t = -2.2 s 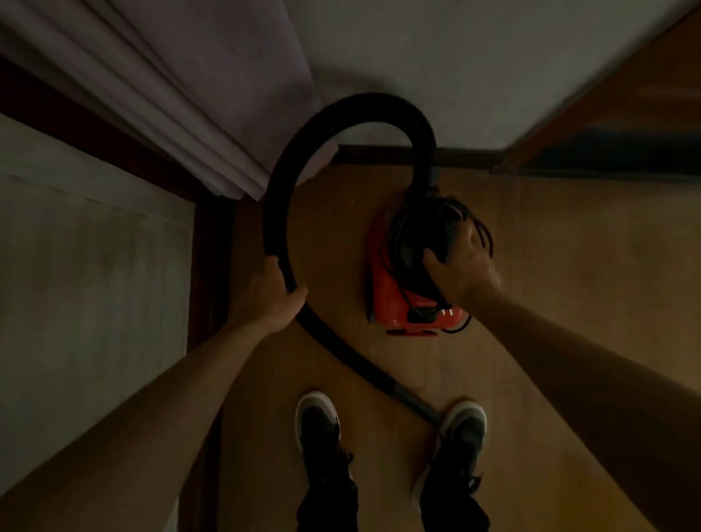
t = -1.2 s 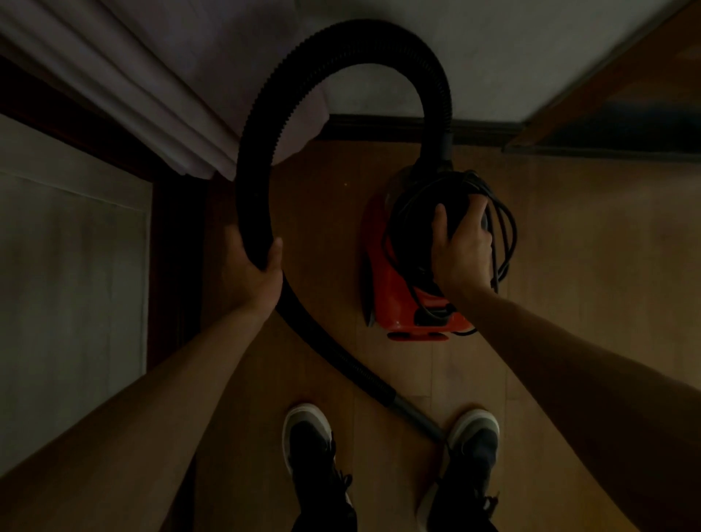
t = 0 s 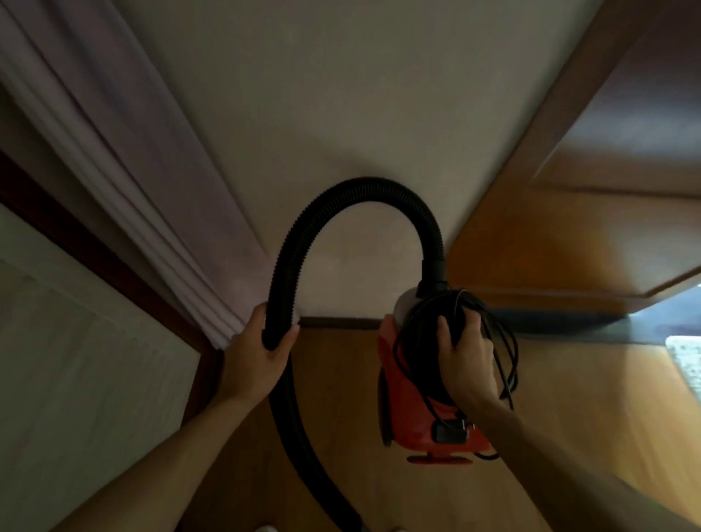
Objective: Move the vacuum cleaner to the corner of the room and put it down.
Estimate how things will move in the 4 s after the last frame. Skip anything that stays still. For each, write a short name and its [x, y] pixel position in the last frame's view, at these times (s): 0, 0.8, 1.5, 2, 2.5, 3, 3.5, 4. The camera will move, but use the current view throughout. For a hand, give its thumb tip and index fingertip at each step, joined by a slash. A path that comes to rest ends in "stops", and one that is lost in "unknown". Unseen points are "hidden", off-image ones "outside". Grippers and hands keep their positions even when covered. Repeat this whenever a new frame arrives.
red canister vacuum cleaner: [435, 375] outside hidden hidden hidden hidden hidden hidden
black ribbed vacuum hose: [287, 274] outside hidden hidden hidden hidden hidden hidden
black power cord with plug: [460, 419] outside hidden hidden hidden hidden hidden hidden
left hand: [297, 326]/[286, 304] outside unknown

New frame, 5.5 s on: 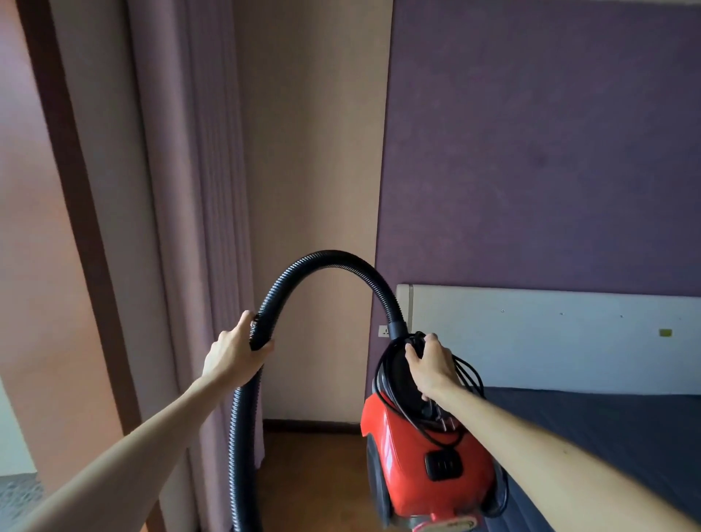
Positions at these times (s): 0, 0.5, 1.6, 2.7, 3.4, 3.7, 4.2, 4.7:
red canister vacuum cleaner: [425, 437] [408, 371] [348, 337] [315, 408] [309, 470] [309, 492] [307, 506] [304, 507]
black ribbed vacuum hose: [266, 316] [291, 288] [267, 281] [232, 406] [233, 490] [235, 515] outside outside
black power cord with plug: [440, 417] [418, 351] [352, 313] [324, 385] [319, 456] [322, 481] [318, 496] [317, 500]
left hand: [269, 339]/[257, 329] [284, 315]/[275, 309] [263, 305]/[256, 300] [244, 431]/[232, 433] [247, 505]/[238, 511] [250, 527]/outside outside outside
right hand: [410, 342]/[422, 350] [387, 310]/[393, 313] [331, 297]/[336, 296] [295, 387]/[295, 384] [293, 454]/[293, 448] [294, 476]/[294, 470] [293, 493]/[293, 487] [294, 494]/[294, 488]

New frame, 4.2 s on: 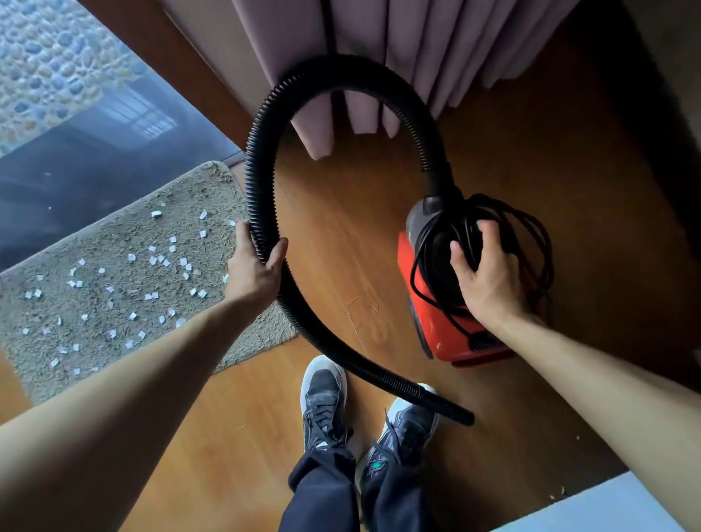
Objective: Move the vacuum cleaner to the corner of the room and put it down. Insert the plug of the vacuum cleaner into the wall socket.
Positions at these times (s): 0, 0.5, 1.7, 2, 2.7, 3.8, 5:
red canister vacuum cleaner: [456, 283] [453, 272] [505, 279] stops
black ribbed vacuum hose: [261, 192] [270, 196] [315, 153] stops
black power cord with plug: [482, 335] [480, 328] [498, 316] stops
left hand: [285, 239]/[262, 225] [293, 243]/[264, 223] outside unknown
right hand: [455, 242]/[472, 228] [459, 241]/[476, 226] outside unknown

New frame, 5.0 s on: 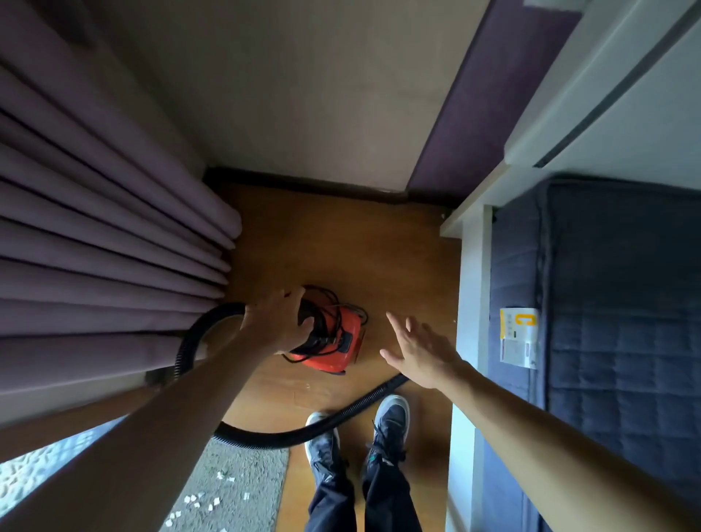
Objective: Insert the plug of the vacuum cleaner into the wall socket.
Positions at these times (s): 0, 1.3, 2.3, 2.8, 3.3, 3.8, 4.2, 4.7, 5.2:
black power cord with plug: [337, 329] [338, 338] [398, 172] outside outside outside [558, 6] [552, 16] [560, 2]
left hand: [313, 316]/[301, 291] [282, 332]/[286, 322] [335, 241]/[332, 241] [408, 77]/[421, 68] outside [502, 123]/[506, 126] [507, 142]/[514, 142] [507, 147]/[508, 151] [525, 133]/[531, 133]
right hand: [380, 345]/[390, 304] [326, 330]/[320, 340] [386, 165]/[380, 183] outside outside outside [563, 8]/[565, 8] [555, 16]/[564, 7] outside

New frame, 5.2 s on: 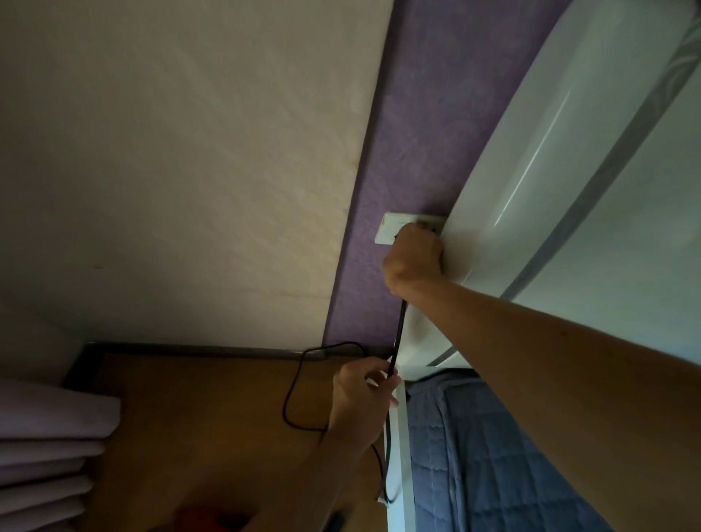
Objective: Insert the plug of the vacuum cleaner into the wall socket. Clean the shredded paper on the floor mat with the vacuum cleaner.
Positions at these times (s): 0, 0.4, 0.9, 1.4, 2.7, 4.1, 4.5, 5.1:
black power cord with plug: [410, 239] [406, 237] [324, 424] stops
left hand: [394, 375]/[398, 379] [383, 363]/[376, 356] [156, 94]/[65, 17] unknown
right hand: [403, 248]/[406, 238] [398, 244]/[399, 236] outside unknown

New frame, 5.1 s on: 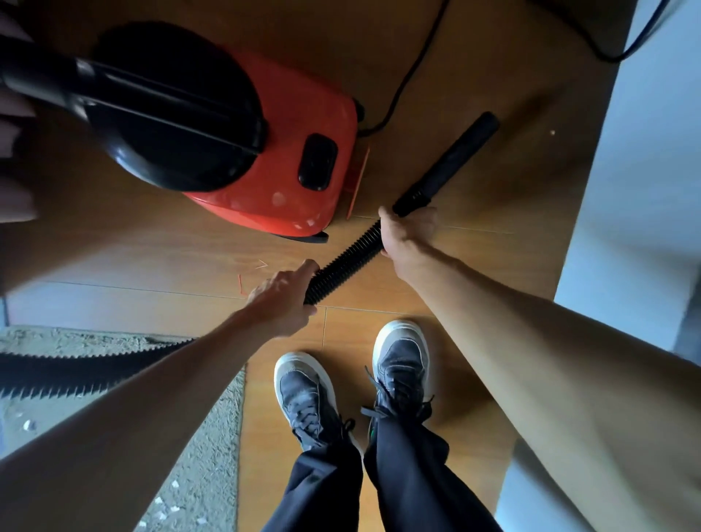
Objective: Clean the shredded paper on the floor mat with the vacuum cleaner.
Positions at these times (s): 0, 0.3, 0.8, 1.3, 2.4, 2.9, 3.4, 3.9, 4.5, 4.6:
black ribbed vacuum hose: [88, 371] outside outside outside outside outside outside [104, 498] [172, 396] [172, 392]
left hand: [315, 307]/[316, 268] [319, 355]/[331, 300] [210, 417]/[200, 351] outside outside outside outside [93, 495]/[41, 465] [141, 429]/[79, 417] [149, 425]/[90, 412]
right hand: [378, 205]/[406, 213] [403, 190]/[439, 175] [54, 30]/outside unknown

